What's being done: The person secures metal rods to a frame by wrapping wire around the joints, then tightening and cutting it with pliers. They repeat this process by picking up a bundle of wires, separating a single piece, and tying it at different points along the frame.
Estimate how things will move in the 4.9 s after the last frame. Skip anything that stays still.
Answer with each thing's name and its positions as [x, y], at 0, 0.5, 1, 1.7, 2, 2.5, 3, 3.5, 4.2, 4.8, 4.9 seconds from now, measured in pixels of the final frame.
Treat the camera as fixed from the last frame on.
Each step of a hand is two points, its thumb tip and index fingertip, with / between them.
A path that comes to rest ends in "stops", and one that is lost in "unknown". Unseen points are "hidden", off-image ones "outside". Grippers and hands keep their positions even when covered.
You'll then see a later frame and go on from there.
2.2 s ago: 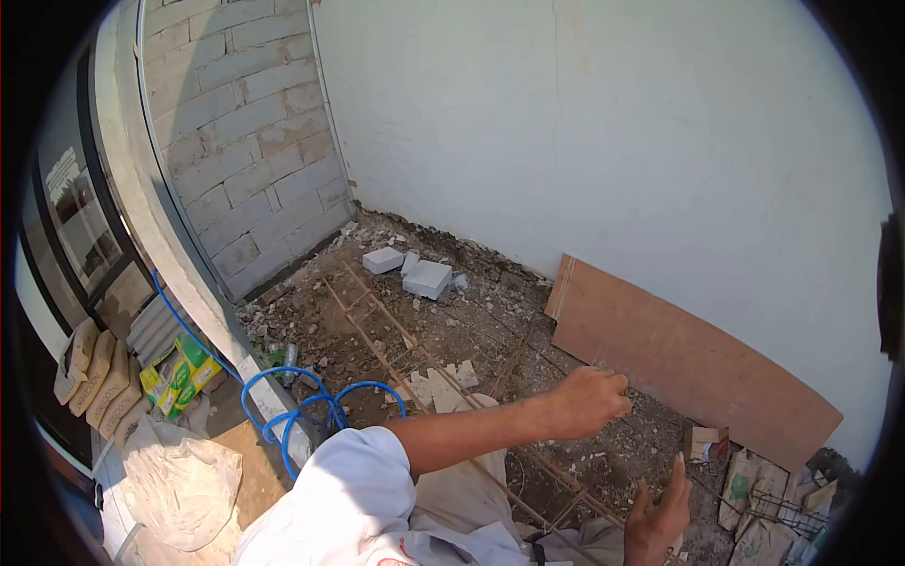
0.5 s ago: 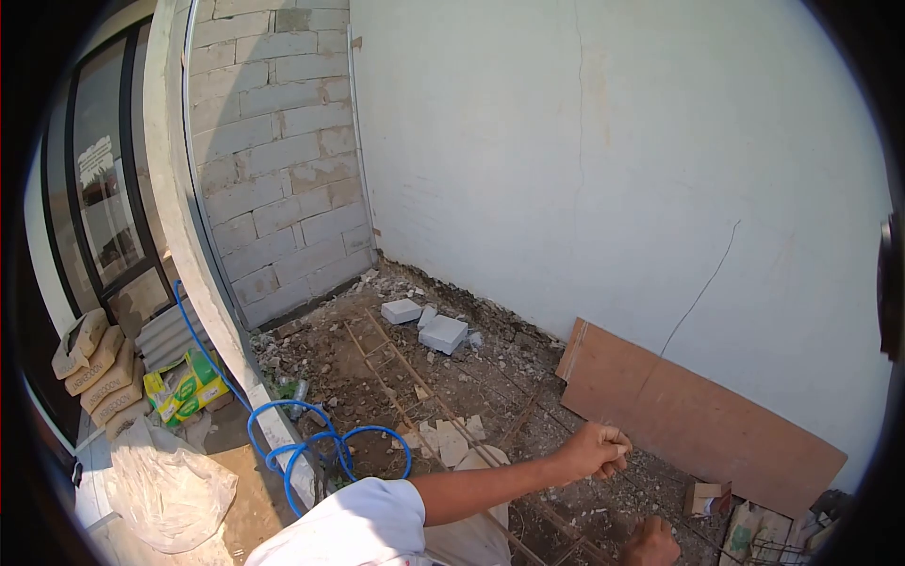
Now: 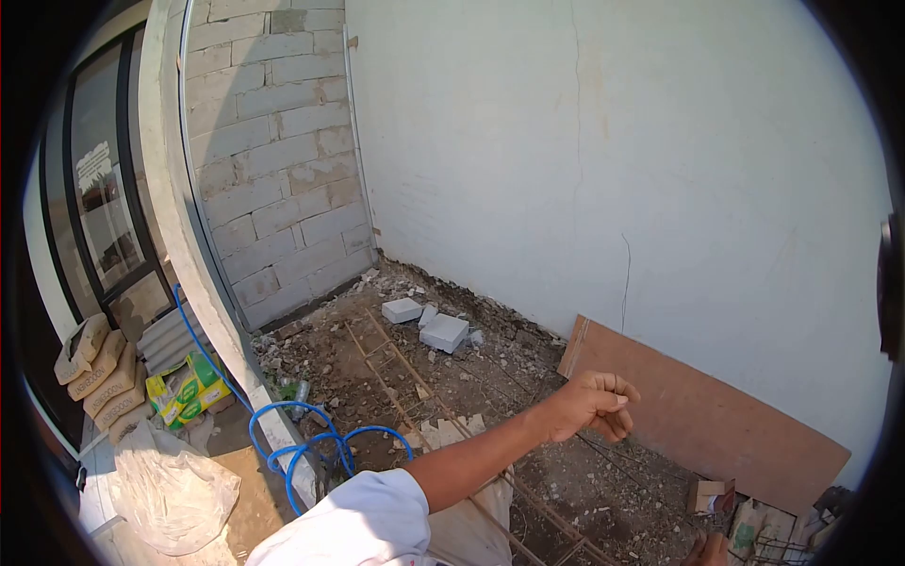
rusty rebar cage frame: [460, 446] [460, 446] [535, 507] [522, 512] [524, 521] [514, 524] [514, 524] [514, 524] [542, 552] stops
thin tie wire: [622, 417] [612, 440] [626, 470] [614, 474] [627, 489] [652, 513] [704, 549] hidden outside outside outside
left hand: [623, 392]/[632, 398] [607, 393]/[617, 395] [606, 383]/[611, 382] [587, 383]/[603, 381] [578, 374]/[581, 371] [604, 392]/[614, 385] [669, 441]/[674, 438] outside outside outside outside
right hand: [701, 538]/[707, 537] [687, 550]/[697, 548] outside outside outside outside unknown

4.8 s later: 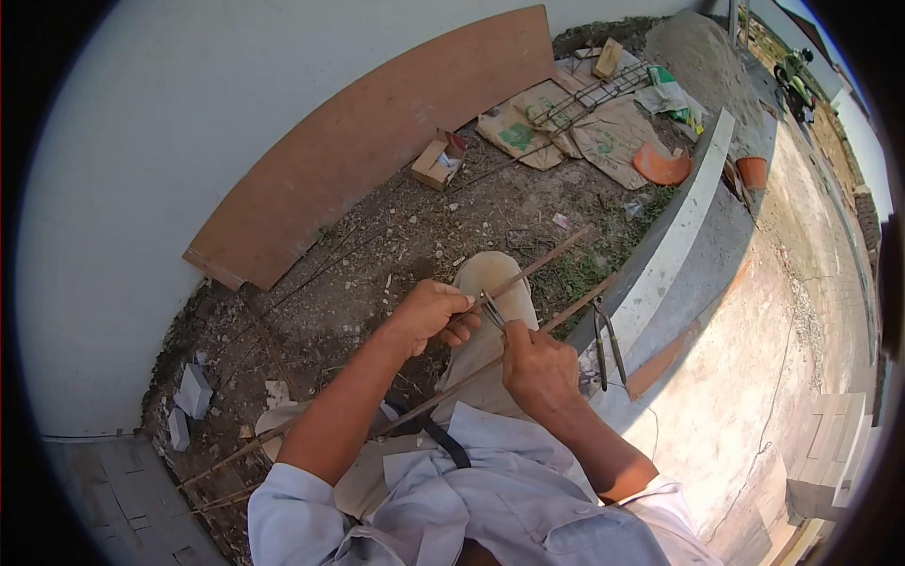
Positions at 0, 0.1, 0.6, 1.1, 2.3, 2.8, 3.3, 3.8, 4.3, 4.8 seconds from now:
rusty rebar cage frame: [382, 399] [383, 399] [390, 397] [371, 415] [423, 388] [381, 416] [384, 413] [382, 408] [371, 413] [365, 421]
thin tie wire: [509, 328] [510, 329] [508, 326] [611, 245] [596, 320] [590, 223] [644, 232] [493, 272] [496, 276] [499, 280]
long-handled metal pliers: [607, 340] [607, 340] [607, 340] [607, 340] [607, 340] [607, 340] [607, 340] [607, 340] [603, 334] [679, 300]
left hand: [471, 297]/[474, 311] [472, 297]/[477, 304] [486, 284]/[481, 288] [510, 311]/[500, 307] [508, 318]/[501, 311] [508, 328]/[507, 325] [512, 320]/[510, 318] [510, 307]/[505, 314] [509, 328]/[503, 318] [508, 330]/[502, 318]
right hand: [512, 349]/[516, 347] [513, 350]/[517, 347] [509, 350]/[511, 346] [513, 279]/[525, 274] [532, 352]/[520, 330] [513, 277]/[510, 274] [517, 304]/[524, 299] [667, 302]/[678, 296] [599, 367]/[620, 340] [669, 335]/[672, 341]

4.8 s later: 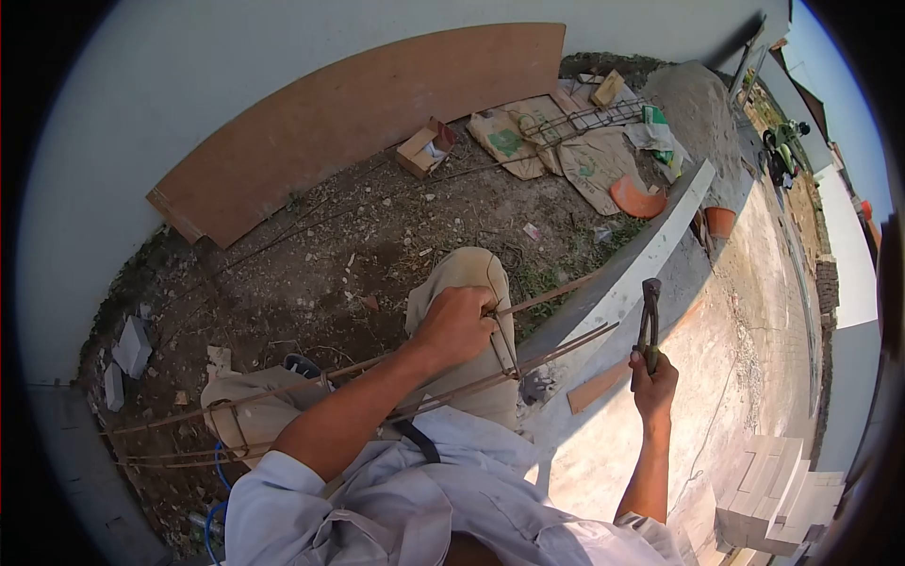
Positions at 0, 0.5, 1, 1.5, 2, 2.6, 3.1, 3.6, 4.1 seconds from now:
rusty rebar cage frame: [322, 403] [314, 414] [315, 429] [317, 425] [307, 424] [312, 416] [321, 418] stops
thin tie wire: [492, 276] [495, 287] [485, 310] [498, 315] hidden hidden [706, 303] [678, 160] [697, 112]
long-handled metal pliers: [649, 323] [540, 271] [507, 278] [501, 289] [519, 313] [539, 306] [533, 341] [532, 311] [554, 295]
left hand: [494, 326]/[488, 313] [490, 334]/[481, 300] [484, 346]/[475, 311] [492, 348]/[484, 313] [559, 323]/[549, 277] [572, 304]/[566, 294] [593, 327]/[587, 305] [580, 321]/[566, 307] [590, 311]/[567, 283]
right hand: [636, 353]/[637, 358] [598, 248]/[554, 220] [552, 242]/[503, 230] [538, 250]/[532, 235] [557, 269]/[564, 261] [576, 265]/[584, 256] [602, 307]/[604, 306] [557, 254]/[554, 236] [584, 268]/[590, 257]

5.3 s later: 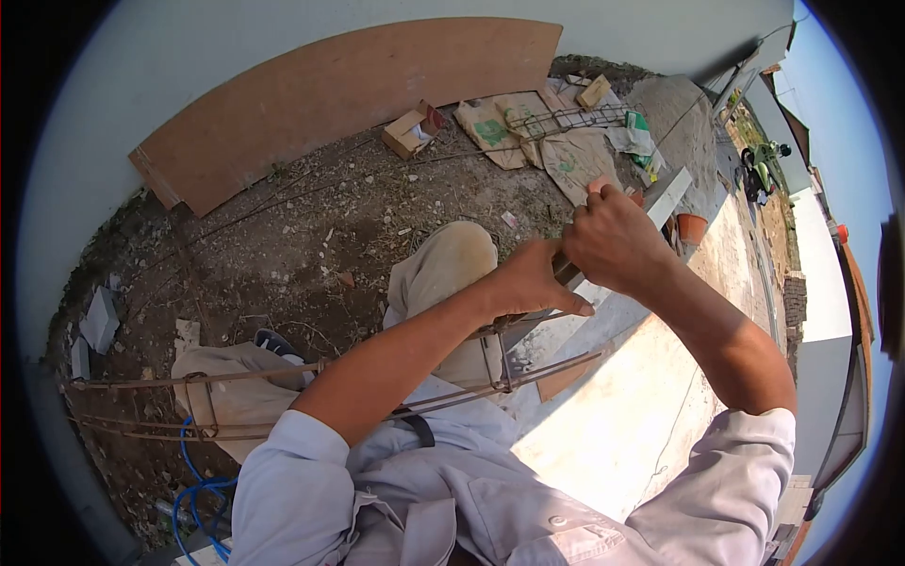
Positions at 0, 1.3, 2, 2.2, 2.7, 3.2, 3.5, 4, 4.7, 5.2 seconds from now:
rusty rebar cage frame: [283, 399] [283, 399] [283, 399] [283, 399] [283, 399] [283, 399] [283, 399] [258, 412] [272, 389] [285, 347]
thin tie wire: [686, 120] [560, 267] [534, 213] [489, 191] [396, 213] [415, 235] [477, 282] [497, 310] [515, 287] [503, 218]
long-handled metal pliers: [559, 276] [614, 273] [627, 308] [635, 297] [605, 315] [589, 303] stops
left hand: [586, 313]/[574, 274] [559, 269]/[556, 275] [532, 208]/[530, 218] [487, 183]/[486, 193] [380, 200]/[381, 195] [406, 237]/[409, 236] [470, 285]/[469, 282] [267, 317]/[244, 280] [197, 378]/[187, 362] [235, 350]/[222, 335]
right hand: [587, 250]/[597, 248] [640, 269]/[640, 241] [627, 340]/[633, 322] [620, 325]/[620, 330] [597, 341]/[601, 338] [632, 307]/[645, 298] [502, 286]/[489, 249] [494, 322]/[507, 321] [519, 287]/[527, 298] [504, 215]/[514, 203]

